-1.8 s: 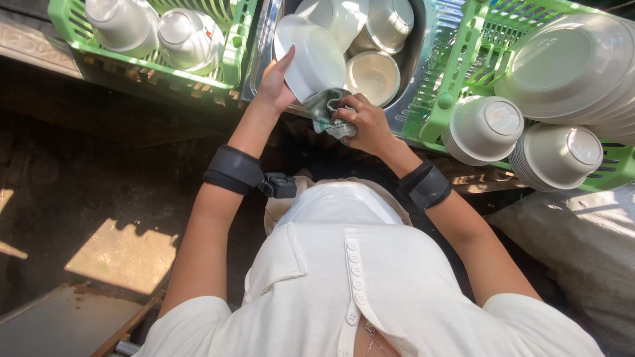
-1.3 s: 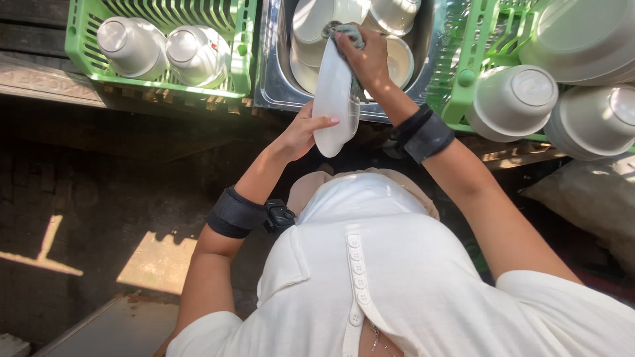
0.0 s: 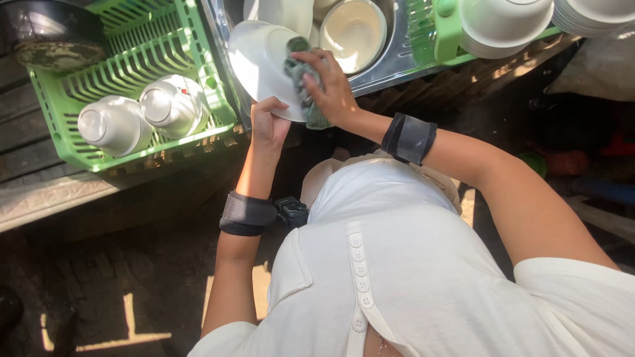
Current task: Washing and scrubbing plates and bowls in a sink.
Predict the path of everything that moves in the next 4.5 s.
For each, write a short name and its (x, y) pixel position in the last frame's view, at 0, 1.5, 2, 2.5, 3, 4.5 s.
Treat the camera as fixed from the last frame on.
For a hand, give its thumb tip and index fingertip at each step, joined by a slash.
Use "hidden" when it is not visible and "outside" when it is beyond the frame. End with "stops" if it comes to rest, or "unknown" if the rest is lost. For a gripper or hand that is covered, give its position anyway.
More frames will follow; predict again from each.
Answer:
white deep plate: (272, 69) outside outside outside outside outside
white deep plate with rooster print: (278, 10) (278, 10) (278, 10) (278, 10) (278, 10) (319, 59)
green checked dishcloth: (304, 79) outside outside outside outside (328, 57)
left hand: (283, 103)/(276, 66) outside outside outside (449, 1)/outside (282, 85)/(288, 72)
right hand: (304, 77)/(296, 54) outside outside outside outside (326, 81)/(306, 43)

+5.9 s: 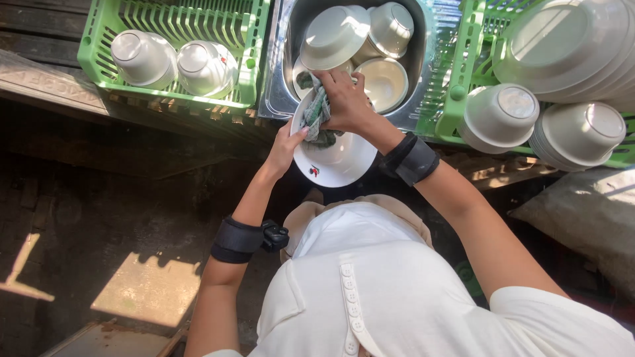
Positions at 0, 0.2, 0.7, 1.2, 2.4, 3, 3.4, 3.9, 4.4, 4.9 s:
white deep plate with rooster print: (334, 141) (326, 143) (314, 129) (308, 116) (333, 93) (315, 91) (316, 52) (321, 87) (311, 85) (303, 95)
green checked dishcloth: (317, 111) (311, 126) (313, 109) (330, 103) (359, 86) (344, 86) (343, 88) (352, 103) (396, 76) (316, 110)
left hand: (305, 127)/(311, 112) (305, 123)/(309, 108) (292, 125)/(306, 90) (286, 125)/(306, 86) (297, 112)/(305, 80) (289, 106)/(297, 74) (294, 88)/(282, 58) (280, 79)/(281, 52) (271, 75)/(279, 67) (255, 86)/(271, 84)
right hand: (316, 127)/(314, 70) (314, 129)/(302, 98) (314, 104)/(323, 78) (323, 97)/(337, 90) (356, 84)/(370, 67) (339, 82)/(345, 71) (339, 82)/(335, 81) (353, 103)/(363, 92) (394, 67)/(421, 65) (315, 131)/(320, 108)

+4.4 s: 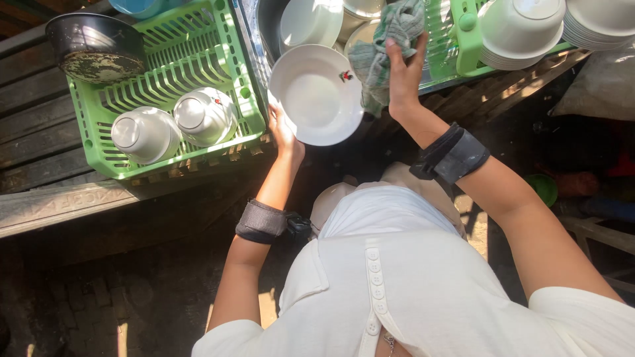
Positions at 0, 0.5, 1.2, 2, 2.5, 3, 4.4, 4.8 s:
white deep plate with rooster print: (316, 95) (313, 109) (369, 121) (289, 158) (217, 179) (344, 106) outside outside
green checked dishcloth: (392, 45) (326, 111) (341, 105) (308, 171) (297, 122) (279, 124) stops
left hand: (274, 102)/(277, 90) (265, 120)/(277, 110) (318, 126)/(330, 118) (251, 186)/(266, 184) (173, 220)/(191, 198) (295, 105)/(305, 94) (559, 0)/outside outside
right hand: (391, 42)/(416, 24) (336, 135)/(331, 112) (350, 125)/(340, 103) (326, 191)/(315, 179) (308, 148)/(307, 114) (380, 173)/(374, 118) outside (614, 10)/outside

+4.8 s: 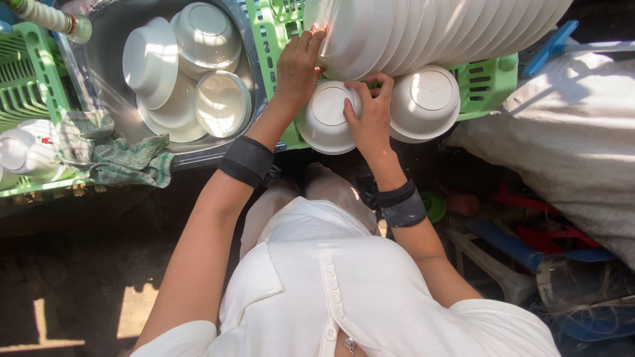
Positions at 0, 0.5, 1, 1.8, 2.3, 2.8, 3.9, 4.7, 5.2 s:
white deep plate with rooster print: (344, 30) (298, 68) stops
white deep plate with rooster print: (151, 62) (151, 62) (151, 62) (218, 118) (235, 129) (230, 133) (244, 131) stops
green checked dishcloth: (114, 152) (114, 152) (114, 152) (114, 152) (134, 140) (190, 148) (188, 147) (200, 150) (202, 132)
left hand: (319, 66)/(324, 29) (187, 120)/(174, 101) (156, 112)/(101, 75) (109, 166)/(106, 134) (134, 152)/(113, 145) (221, 157)/(199, 133) (195, 149)/(172, 128) (225, 157)/(210, 125) (234, 142)/(221, 115)
right hand: (346, 102)/(347, 83) (266, 118)/(258, 106) (141, 158)/(136, 148) (203, 133)/(207, 116) (228, 140)/(229, 122) (224, 127)/(228, 124) (239, 126)/(240, 129) (246, 130)/(249, 136) (243, 126)/(249, 133)

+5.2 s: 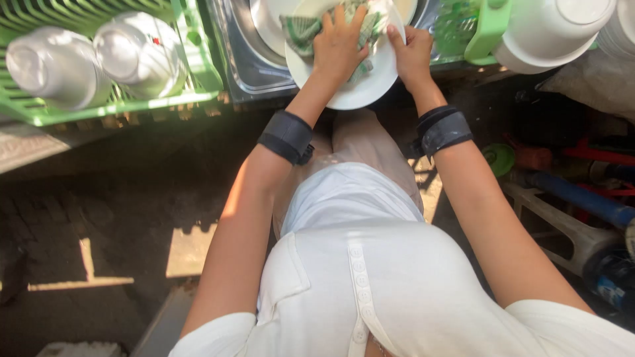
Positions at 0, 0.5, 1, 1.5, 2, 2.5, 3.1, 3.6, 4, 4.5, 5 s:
white deep plate with rooster print: (344, 50) (345, 46) (344, 50) (345, 49) (340, 36) (331, 61) (297, 69) (331, 89) (322, 65) (300, 51) (310, 56)
green checked dishcloth: (322, 36) (331, 50) (334, 66) (310, 33) (325, 6) (332, 117) (324, 101) (288, 78) (260, 98) (272, 107) (275, 113)
left hand: (367, 49)/(363, 6) (365, 70)/(369, 31) (364, 95)/(369, 53) (348, 58)/(331, 11) (341, 17)/outside (333, 131)/(334, 96) (325, 125)/(320, 80) (306, 95)/(288, 76) (290, 93)/(278, 88) (288, 91)/(279, 86) (285, 99)/(280, 88)
right hand: (391, 23)/(387, 37) (390, 24)/(387, 34) (387, 24)/(383, 30) (389, 26)/(387, 35) (384, 26)/(383, 29) (370, 29)/(372, 32) (346, 91)/(336, 88) (375, 50)/(360, 51) (368, 1)/(369, 4) (355, 16)/(361, 18) (349, 56)/(353, 29)

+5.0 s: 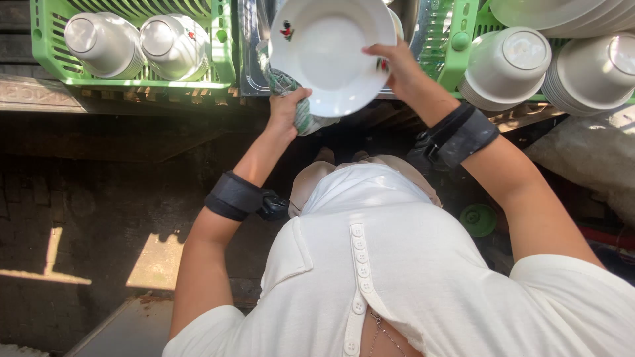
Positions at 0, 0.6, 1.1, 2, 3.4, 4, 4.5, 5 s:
white deep plate with rooster print: (331, 52) (329, 58) (305, 34) (318, 54) (332, 97) (303, 62) (292, 68) (296, 62)
green checked dishcloth: (290, 97) (287, 93) (304, 98) (317, 43) (284, 51) (330, 36) (345, 76) (313, 45)
left hand: (302, 86)/(298, 79) (307, 83)/(303, 84) (299, 79)/(311, 85) (260, 37)/(285, 30) (285, 69)/(299, 65) (252, 38)/(274, 24) (249, 45)/(266, 43) (272, 63)/(302, 54)
right hand: (365, 55)/(371, 37) (364, 26)/(364, 14) (345, 33)/(363, 11) (373, 25)/(360, 15) (287, 61)/(262, 30) (328, 36)/(337, 25) (347, 89)/(345, 76) (315, 19)/outside

